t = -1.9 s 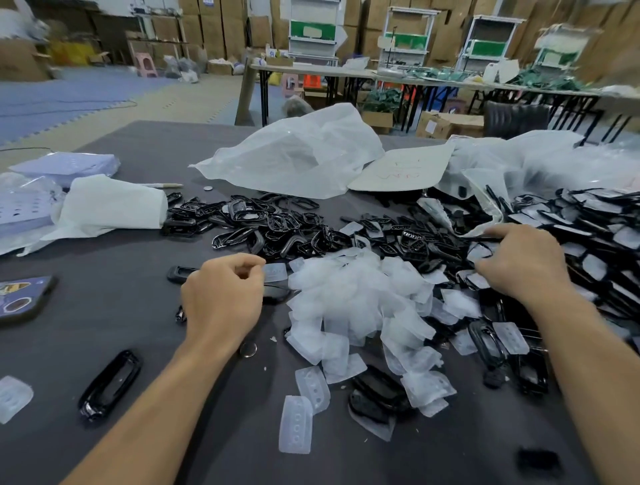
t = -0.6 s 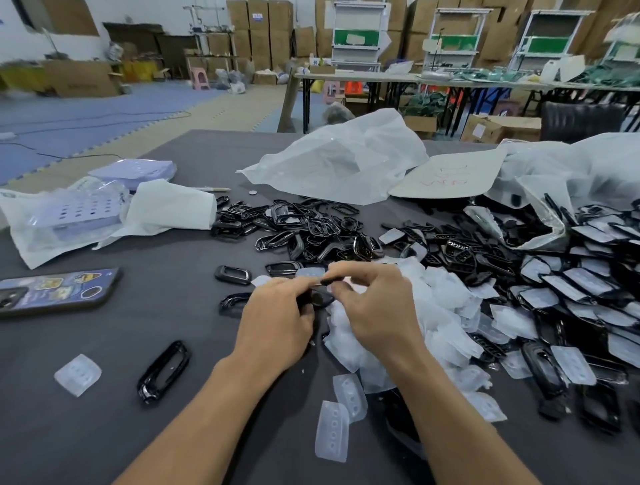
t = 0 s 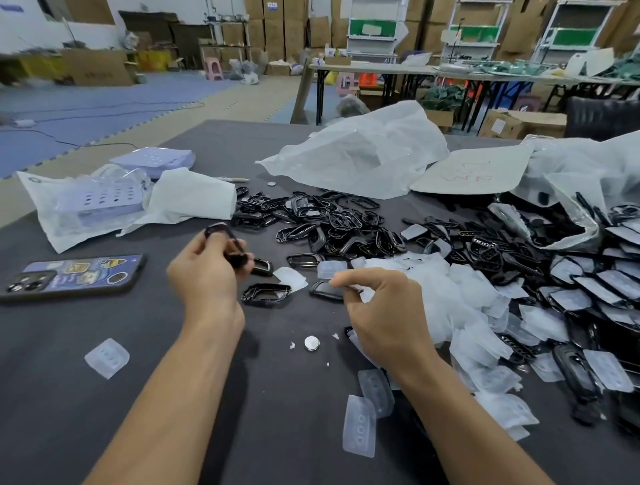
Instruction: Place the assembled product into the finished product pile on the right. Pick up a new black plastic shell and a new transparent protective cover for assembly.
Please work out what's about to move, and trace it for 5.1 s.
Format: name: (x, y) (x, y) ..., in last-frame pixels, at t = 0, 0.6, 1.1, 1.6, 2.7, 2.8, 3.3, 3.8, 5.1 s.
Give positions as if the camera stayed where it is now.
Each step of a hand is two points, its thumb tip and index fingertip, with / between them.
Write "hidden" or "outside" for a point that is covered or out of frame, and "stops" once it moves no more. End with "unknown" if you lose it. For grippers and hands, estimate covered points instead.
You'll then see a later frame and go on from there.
glossy black plastic shell frame: (228, 246) (259, 259) (315, 266) (323, 272) (353, 266) (353, 264) (351, 262) (354, 274) (361, 285)
small black button insert: hidden hidden hidden (433, 246) (363, 264) (361, 267) (362, 264) (364, 269) (362, 287)
left hand: (224, 238)/(230, 239) (264, 251)/(268, 253) (326, 265)/(327, 257) (333, 274)/(336, 267) (363, 286)/(377, 266) (366, 283)/(377, 263) (356, 279)/(370, 263) (363, 280)/(362, 286) (352, 277)/(355, 264)
right hand: (347, 287)/(328, 283) (317, 291)/(303, 284) (447, 245)/(444, 239) (449, 251)/(440, 250) (375, 264)/(373, 258) (373, 263)/(372, 259) (370, 271)/(366, 253) (362, 272)/(360, 269) (363, 278)/(364, 274)

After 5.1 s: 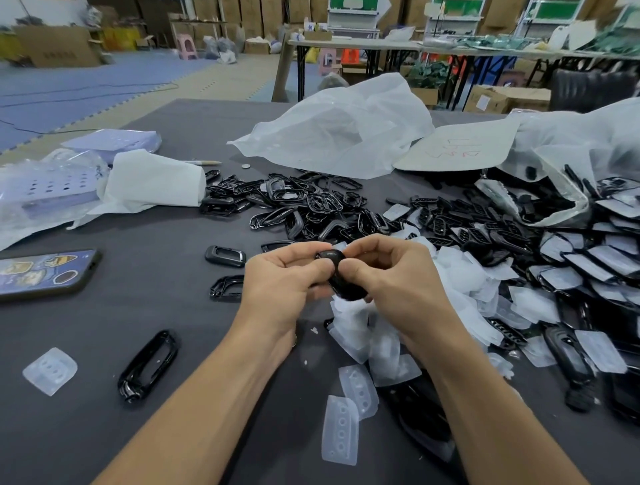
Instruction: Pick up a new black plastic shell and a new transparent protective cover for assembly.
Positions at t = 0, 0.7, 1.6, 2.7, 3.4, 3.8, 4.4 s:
glossy black plastic shell frame: (341, 275) (331, 265) (300, 242) (301, 242) (337, 269) (341, 268) (346, 264)
small black button insert: (342, 277) (332, 266) (301, 242) (301, 244) (336, 269) hidden hidden
transparent protective cover: hidden hidden hidden hidden (345, 243) (337, 259) (345, 263)
left hand: (331, 266)/(333, 252) (311, 254)/(330, 249) (278, 238)/(288, 235) (285, 238)/(292, 232) (318, 257)/(331, 250) (320, 253)/(344, 251) (329, 270)/(342, 253)
right hand: (343, 267)/(343, 262) (351, 262)/(341, 254) (368, 251)/(362, 256) (375, 237)/(377, 226) (349, 236)/(354, 250) (334, 249)/(344, 256) (341, 250)/(363, 260)

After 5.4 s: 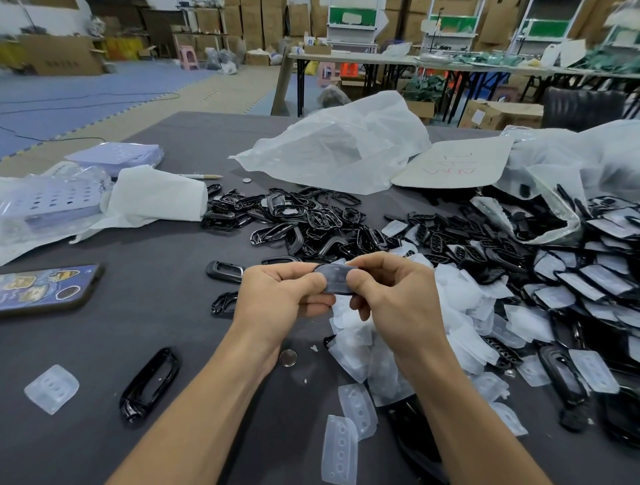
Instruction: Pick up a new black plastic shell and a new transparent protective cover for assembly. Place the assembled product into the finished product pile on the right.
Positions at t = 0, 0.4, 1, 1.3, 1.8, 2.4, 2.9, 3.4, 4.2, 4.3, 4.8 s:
glossy black plastic shell frame: (337, 279) (338, 283) (339, 283) (338, 284) (334, 286) (338, 279) (342, 292) hidden hidden hidden hidden
transparent protective cover: (336, 278) (337, 282) (337, 282) (335, 284) (333, 285) (336, 279) (338, 291) hidden hidden hidden hidden
small black button insert: hidden hidden hidden hidden hidden hidden hidden hidden (404, 237) (367, 243) (357, 261)
left hand: (322, 280)/(335, 277) (320, 280)/(333, 272) (318, 280)/(335, 269) (315, 284)/(330, 271) (318, 282)/(335, 267) (318, 279)/(337, 263) (318, 293)/(336, 274) (317, 285)/(336, 272) (321, 274)/(311, 257) (314, 264)/(309, 256) (288, 269)/(291, 254)
right hand: (350, 275)/(346, 271) (352, 278)/(345, 270) (348, 277)/(345, 270) (349, 283)/(342, 276) (344, 272)/(336, 279) (349, 291)/(336, 265) (333, 305)/(328, 268) (516, 274)/(508, 241) (411, 235)/(398, 226) (372, 246)/(362, 239) (364, 271)/(349, 249)

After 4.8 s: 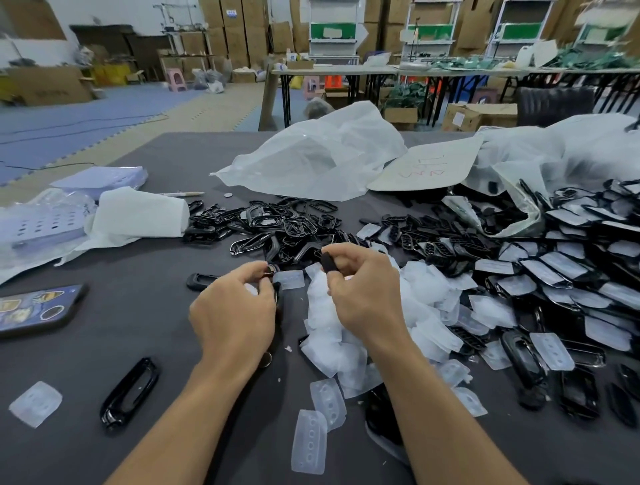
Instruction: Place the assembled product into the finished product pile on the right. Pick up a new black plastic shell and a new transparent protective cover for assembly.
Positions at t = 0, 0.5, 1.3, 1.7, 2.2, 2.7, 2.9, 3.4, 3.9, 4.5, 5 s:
glossy black plastic shell frame: hidden hidden (305, 253) (292, 245) (305, 246) (325, 269) (326, 265) (318, 263) (322, 265) (323, 268) (320, 272)
small black button insert: (329, 263) (323, 261) (329, 251) (322, 255) (328, 262) (326, 269) (327, 266) (319, 265) (323, 266) (323, 269) (302, 276)
left hand: (264, 275)/(267, 261) (293, 250)/(290, 221) (296, 262)/(300, 261) (284, 262)/(290, 261) (306, 265)/(311, 259) (311, 277)/(317, 262) (312, 280)/(310, 263) (305, 288)/(303, 259) (311, 283)/(308, 261) (313, 284)/(318, 273) (293, 254)/(314, 268)
right hand: (336, 272)/(321, 253) (328, 272)/(329, 269) (336, 267)/(332, 256) (331, 261)/(329, 260) (327, 272)/(329, 261) (326, 273)/(319, 276) (329, 268)/(319, 271) (320, 269)/(320, 276) (325, 272)/(323, 276) (328, 274)/(324, 272) (327, 280)/(316, 269)

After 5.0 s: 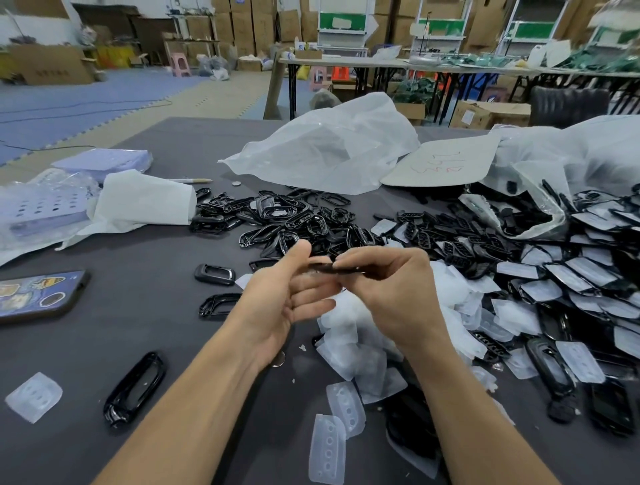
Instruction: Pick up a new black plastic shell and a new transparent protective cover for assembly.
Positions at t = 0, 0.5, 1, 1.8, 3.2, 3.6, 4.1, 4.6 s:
glossy black plastic shell frame: (338, 269) (294, 278) (294, 274) (294, 280) (308, 263) (304, 266) (309, 276) (310, 282)
small black button insert: (317, 272) (296, 279) (295, 276) (294, 281) hidden hidden hidden hidden
transparent protective cover: hidden hidden hidden (334, 259) (333, 245) (332, 276) stops
left hand: (308, 249)/(329, 264) (293, 272)/(298, 259) (293, 267)/(288, 244) (304, 274)/(317, 240) (306, 260)/(322, 244) (307, 261)/(326, 245) (312, 266)/(320, 255) (317, 276)/(327, 260)
right hand: (344, 277)/(335, 266) (330, 292)/(332, 284) (340, 278)/(337, 282) (355, 256)/(345, 248) (369, 227)/(345, 258) (340, 269)/(334, 262) (335, 263)/(338, 268) (328, 268)/(327, 266)

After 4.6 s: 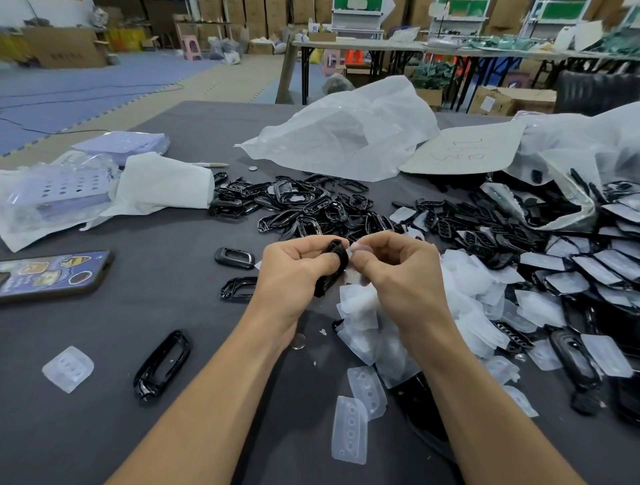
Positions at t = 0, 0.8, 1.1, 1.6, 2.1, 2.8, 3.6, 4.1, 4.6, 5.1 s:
glossy black plastic shell frame: (331, 267) (337, 262) (345, 259) (345, 258) (337, 253) (336, 252) (337, 252) (344, 260) (350, 255) (352, 258)
transparent protective cover: (353, 258) (339, 260) (343, 256) (344, 253) (336, 246) (336, 250) (336, 250) (342, 259) (345, 254) (347, 258)
left hand: (338, 261)/(349, 245) (343, 245)/(352, 237) (335, 245)/(359, 238) (344, 247)/(357, 233) (335, 250)/(344, 231) (328, 258)/(341, 243) (316, 256)/(334, 249) (332, 257)/(342, 250) (329, 265)/(346, 251) (331, 261)/(349, 260)
right hand: (350, 253)/(349, 251) (339, 243)/(346, 260) (343, 244)/(352, 259) (352, 234)/(361, 258) (341, 247)/(343, 260) (345, 255)/(344, 256) (347, 252)/(343, 252) (349, 257)/(347, 251) (356, 254)/(351, 243) (360, 256)/(355, 248)

